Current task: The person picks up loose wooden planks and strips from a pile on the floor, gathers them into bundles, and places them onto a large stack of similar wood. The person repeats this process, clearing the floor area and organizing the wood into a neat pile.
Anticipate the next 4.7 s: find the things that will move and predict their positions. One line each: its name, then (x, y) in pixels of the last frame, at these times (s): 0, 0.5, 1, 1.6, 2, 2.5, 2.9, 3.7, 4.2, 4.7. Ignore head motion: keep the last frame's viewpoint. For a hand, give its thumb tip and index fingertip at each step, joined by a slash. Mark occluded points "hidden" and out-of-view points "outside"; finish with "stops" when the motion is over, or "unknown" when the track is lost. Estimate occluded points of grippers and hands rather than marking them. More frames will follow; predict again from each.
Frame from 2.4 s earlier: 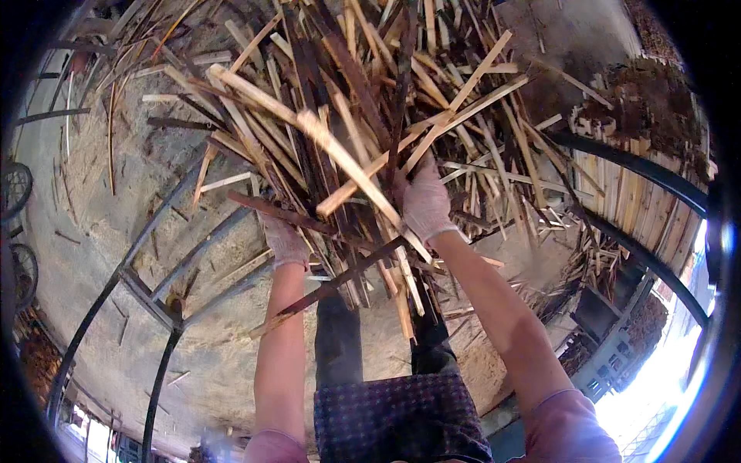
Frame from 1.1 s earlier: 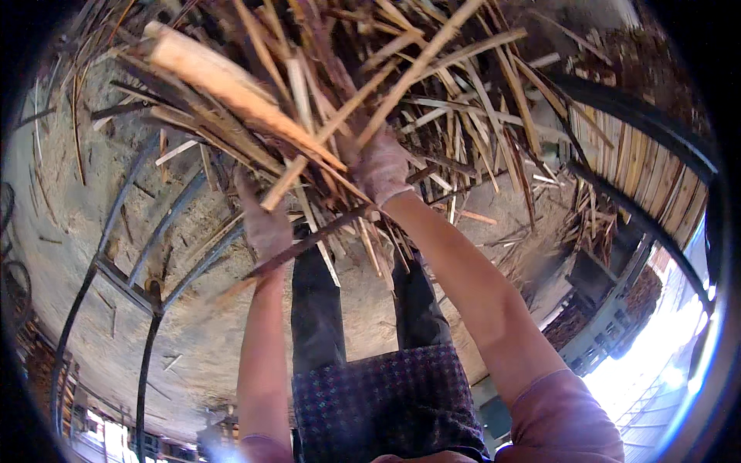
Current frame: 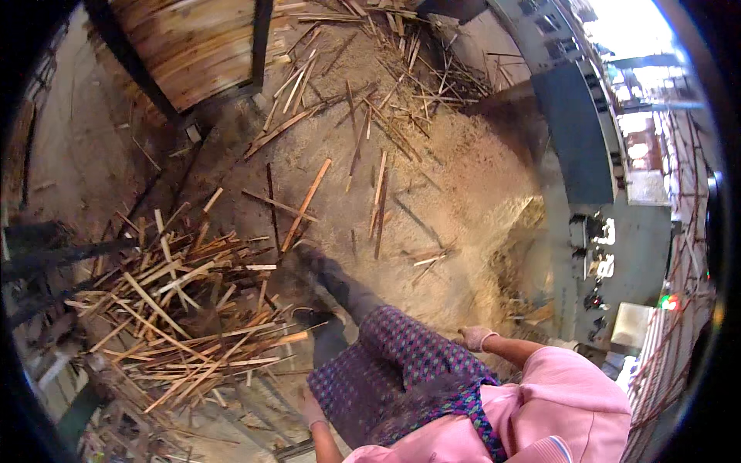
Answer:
left hand: (306, 388)/(300, 387) (295, 372)/(288, 367) (322, 258)/(301, 258) (305, 133)/(292, 139) (292, 116)/(279, 126) (304, 99)/(294, 104) (336, 114)/(325, 116) outside outside outside
right hand: (452, 342)/(460, 333) (444, 331)/(443, 326) (459, 292)/(455, 294) (483, 228)/(478, 241) (473, 180)/(466, 188) (454, 166)/(451, 175) (475, 130)/(474, 140) (449, 10)/(451, 22) outside outside

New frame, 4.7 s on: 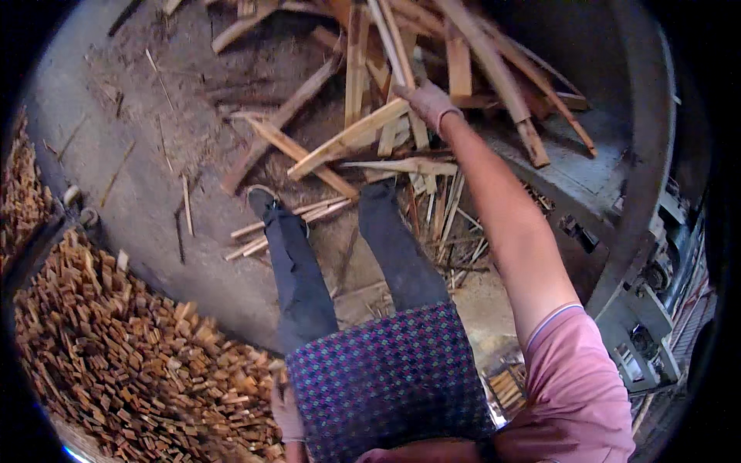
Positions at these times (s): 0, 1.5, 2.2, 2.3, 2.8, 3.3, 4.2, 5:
bundle of pale wooden planks: (411, 52) (420, 55) (425, 55) (432, 55) (445, 74) (421, 110) (463, 173) (276, 217)
left hand: (291, 388)/(278, 374) (376, 58)/(351, 58) (408, 60)/(395, 71) (420, 76)/(405, 85) (412, 77)/(385, 69) (394, 112)/(403, 117) (477, 263)/(488, 240) (218, 224)/(244, 210)
right hand: (392, 90)/(409, 95) (458, 109)/(474, 94) (503, 40)/(509, 52) (508, 39)/(508, 47) (497, 41)/(494, 63) (431, 89)/(424, 95) (509, 206)/(505, 196) (210, 196)/(232, 208)

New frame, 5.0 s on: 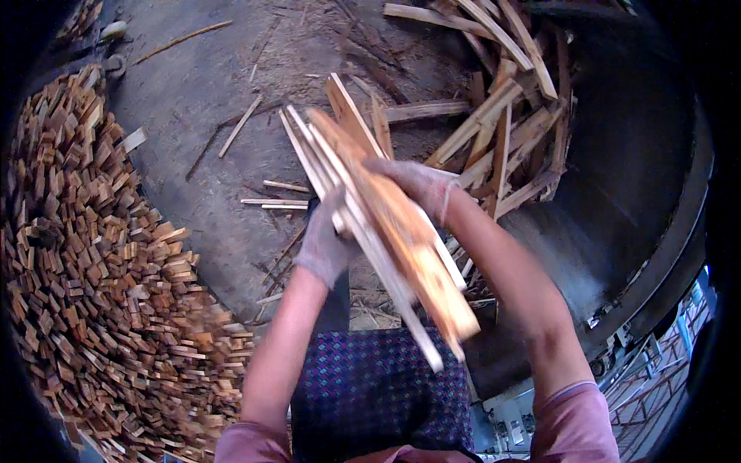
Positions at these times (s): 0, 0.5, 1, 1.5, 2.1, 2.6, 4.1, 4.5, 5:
bundle of pale wooden planks: (376, 208) (308, 162) (327, 205) (345, 313) hidden hidden hidden hidden hidden
bundle of wide wooden planks: hidden hidden hidden hidden hidden hidden (492, 183) (476, 195) (465, 211)
left hand: (340, 188)/(359, 186) (278, 170)/(310, 161) (318, 247)/(342, 229) (393, 366)/(409, 349) unknown
right hand: (368, 162)/(360, 181) (305, 151)/(306, 167) (330, 239)/(366, 200) (416, 419)/(456, 336) unknown

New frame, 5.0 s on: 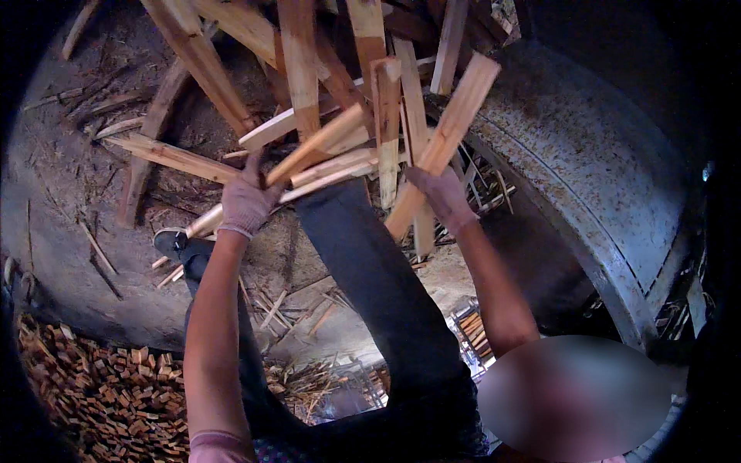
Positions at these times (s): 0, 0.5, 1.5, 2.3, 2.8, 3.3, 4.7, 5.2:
bundle of wide wooden planks: (370, 139) (350, 134) (285, 14) (277, 50) (103, 145) hidden (190, 290) (191, 287)
long pale wooden slat: hidden hidden hidden hidden hidden (219, 52) (158, 201) (91, 215)
flat light wooden plank: hidden hidden hidden hidden hidden hidden (301, 431) (362, 430)
left hand: (277, 183)/(261, 155) (235, 228)/(211, 202) (265, 44)/(253, 36) (268, 94)/(257, 85) (70, 213)/(82, 183) unknown
right hand: (409, 170)/(411, 170) (426, 258)/(451, 229) outside outside unknown

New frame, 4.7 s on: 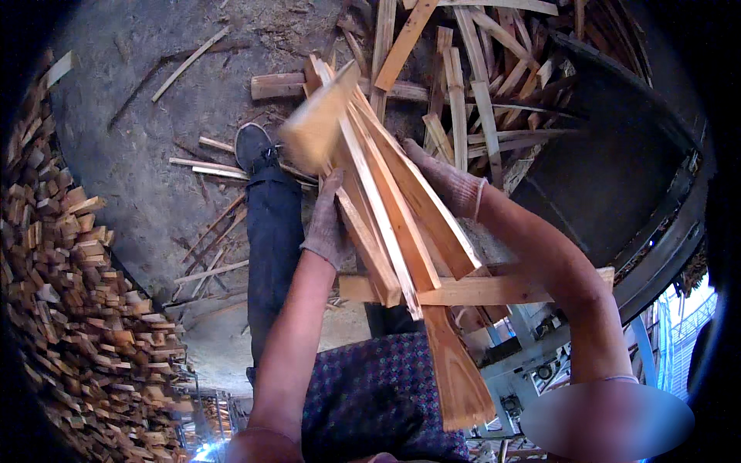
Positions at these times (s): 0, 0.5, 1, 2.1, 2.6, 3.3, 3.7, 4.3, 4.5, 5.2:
bundle of wide wooden planks: (388, 203) (387, 203) (461, 245) hidden hidden (101, 461) outside hidden hidden hidden
long pale wooden slat: (318, 116) (267, 43) (240, 49) stops
flat light wooden plank: (475, 289) (475, 307) (514, 368) hidden outside outside outside hidden hidden hidden
left hand: (339, 170)/(355, 165) (359, 197)/(379, 194) (448, 295)/(447, 260) unknown
right hand: (407, 142)/(380, 169) (393, 210)/(389, 199) (483, 303)/(481, 233) unknown

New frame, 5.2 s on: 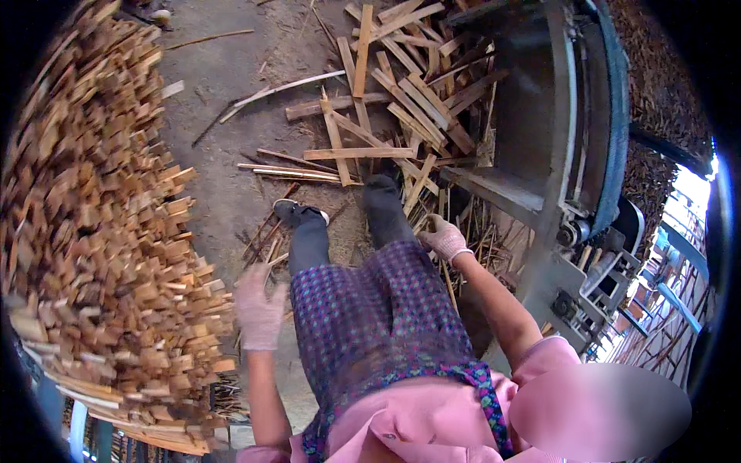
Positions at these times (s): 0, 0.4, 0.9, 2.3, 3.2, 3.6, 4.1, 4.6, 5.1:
wooden plank with splintered tip: (336, 141) (336, 141) (328, 133) (399, 132) (375, 133) (371, 139) (371, 140) (371, 140) hidden
narrow pale wood strip: hidden hidden hidden hidden (369, 121) (363, 144) (407, 160) hidden hidden
pointed wood offcut: hidden hidden hidden (416, 143) (416, 143) (395, 149) (431, 140) hidden hidden
short pale wooden plank: hidden hidden hidden (408, 166) (408, 166) (408, 166) (408, 166) (410, 166) (392, 152)
short yellowish wooden slat: (419, 185) (419, 185) (419, 185) (419, 185) (419, 185) (419, 185) (419, 185) (415, 183) (409, 169)
left hand: (282, 287)/(263, 265) (356, 198)/(348, 200) (345, 169)/(330, 172) (401, 136)/(388, 135) (386, 138)/(380, 140) (367, 131)/(366, 136) (427, 164)/(424, 170) (399, 162)/(407, 151) (381, 136)/(385, 135)
right hand: (421, 233)/(430, 221) (398, 179)/(396, 161) (384, 153)/(383, 147) (452, 85)/(455, 81) (392, 153)/(394, 151) (395, 160)/(403, 161) (430, 154)/(427, 155) (407, 183)/(425, 178) (405, 177)/(408, 169)

